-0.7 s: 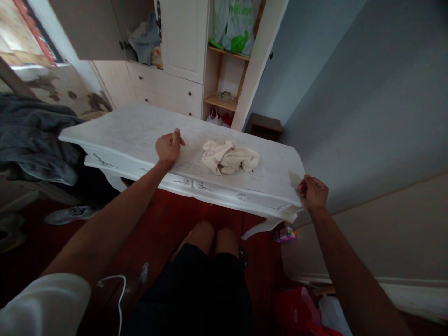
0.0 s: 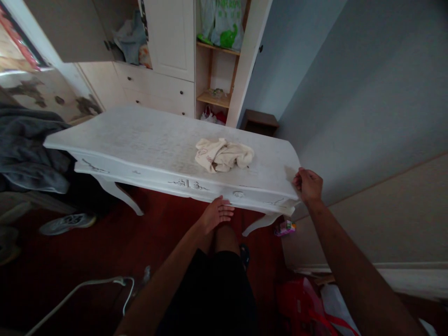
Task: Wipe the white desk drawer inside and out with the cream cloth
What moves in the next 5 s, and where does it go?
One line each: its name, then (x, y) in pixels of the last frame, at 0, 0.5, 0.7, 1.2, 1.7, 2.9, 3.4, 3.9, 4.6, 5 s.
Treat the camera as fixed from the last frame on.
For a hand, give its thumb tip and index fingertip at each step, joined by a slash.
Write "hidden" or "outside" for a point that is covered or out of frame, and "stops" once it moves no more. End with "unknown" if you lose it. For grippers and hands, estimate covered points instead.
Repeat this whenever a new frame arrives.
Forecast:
white desk drawer: (238, 195) (238, 196) (239, 196) (240, 206) (238, 226) (233, 242) (237, 243) stops
left hand: (224, 198)/(230, 204) (238, 193)/(245, 197) (237, 194)/(245, 196) (237, 215)/(246, 224) (234, 252)/(244, 267) (240, 292)/(239, 301) (241, 295)/(245, 308) (243, 291)/(249, 304) (247, 285)/(242, 300) (244, 287)/(244, 300)
right hand: (299, 167)/(298, 176) (298, 166)/(297, 176) (298, 166)/(297, 176) (298, 167)/(296, 176) (296, 168)/(294, 176) (296, 167)/(294, 176) (295, 167)/(293, 177) (295, 168)/(293, 177) (295, 168)/(293, 177) (273, 157)/(275, 155)

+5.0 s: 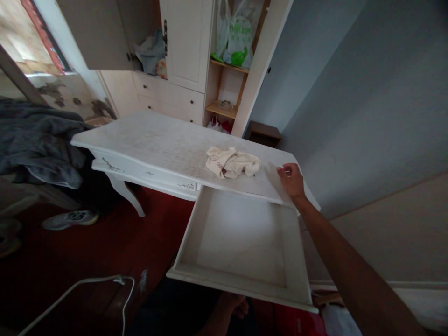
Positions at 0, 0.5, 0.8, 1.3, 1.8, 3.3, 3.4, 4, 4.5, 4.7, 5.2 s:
cream cloth: (232, 162) (226, 164) (230, 165) (242, 216) (259, 250) (252, 231) (252, 232) (249, 239) (253, 221) (249, 221) (263, 221)
white desk drawer: (243, 247) (242, 247) (242, 246) (241, 245) (239, 240) (236, 240) stops
right hand: (279, 168)/(281, 166) (213, 173)/(216, 148) (224, 169)/(217, 162) (251, 205)/(248, 191) (273, 261)/(258, 230) (246, 259)/(245, 232) (245, 254)/(248, 229) (248, 245)/(255, 228) (254, 220)/(270, 212) (242, 225)/(262, 208) (269, 215)/(269, 212)

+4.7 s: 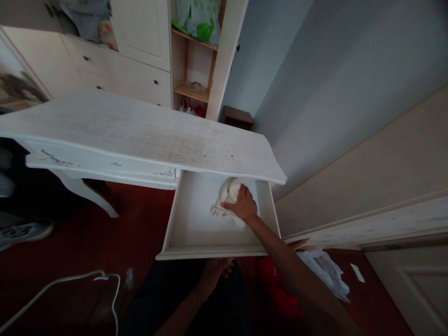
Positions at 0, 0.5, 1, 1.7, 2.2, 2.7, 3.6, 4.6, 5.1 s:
cream cloth: (231, 200) (243, 197) (227, 190) (192, 195) (190, 233) (204, 239) (239, 225) (240, 209) (235, 200)
white desk drawer: (221, 217) (220, 215) (224, 217) (230, 220) (228, 219) (228, 218) (222, 217) (217, 219) (222, 218)
right hand: (224, 204)/(241, 186) (247, 191)/(248, 189) (229, 178)/(241, 177) (185, 193)/(185, 172) (185, 245)/(174, 227) (196, 245)/(196, 249) (251, 222)/(240, 217) (237, 206)/(250, 194) (235, 192)/(236, 185)

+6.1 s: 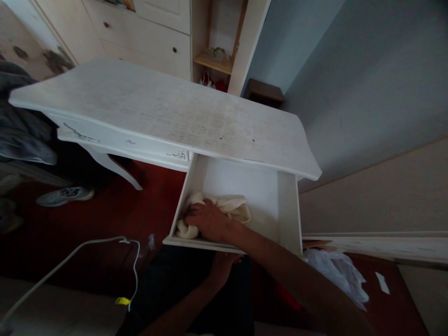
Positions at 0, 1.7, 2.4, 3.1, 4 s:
cream cloth: (212, 214) (281, 247) (176, 221) (222, 198) (235, 200)
right hand: (193, 225)/(188, 228) (309, 263)/(288, 245) (171, 218)/(168, 215) (242, 190)/(242, 181) (224, 198)/(222, 186)

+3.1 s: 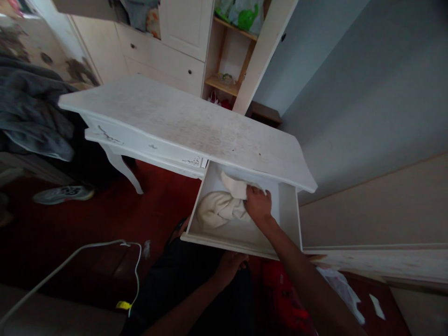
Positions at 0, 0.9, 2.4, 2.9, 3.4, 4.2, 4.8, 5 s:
cream cloth: (229, 203) (241, 205) (258, 206) (260, 193) (216, 183) (213, 223) (266, 239) (269, 222)
white desk drawer: (246, 214) (243, 211) (242, 211) (242, 212) (247, 216) (245, 213) (240, 213) (237, 213)
right hand: (248, 197)/(248, 189) (232, 203)/(230, 192) (254, 213)/(264, 192) (257, 185)/(268, 182) (211, 176)/(212, 166) (212, 232)/(196, 234) (272, 243)/(253, 235) (273, 228)/(259, 214)

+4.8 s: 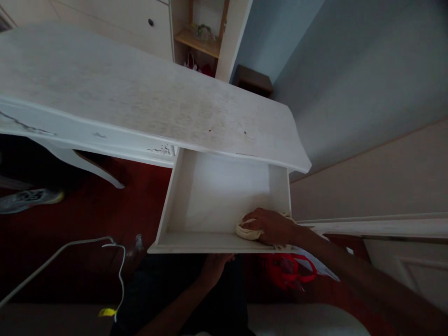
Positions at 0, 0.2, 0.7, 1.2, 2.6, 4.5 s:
cream cloth: (255, 230) (258, 211) (266, 188) (271, 195) (202, 227) (234, 249)
left hand: (232, 250)/(233, 258) (231, 250)/(232, 257) (232, 248)/(234, 254) (231, 249)/(233, 255) (233, 250)/(237, 254) (232, 241)/(233, 243)
right hand: (261, 234)/(240, 227) (262, 217)/(246, 204) (263, 176)/(263, 166) (264, 182)/(264, 180) (182, 227)/(181, 225) (231, 259)/(227, 231)

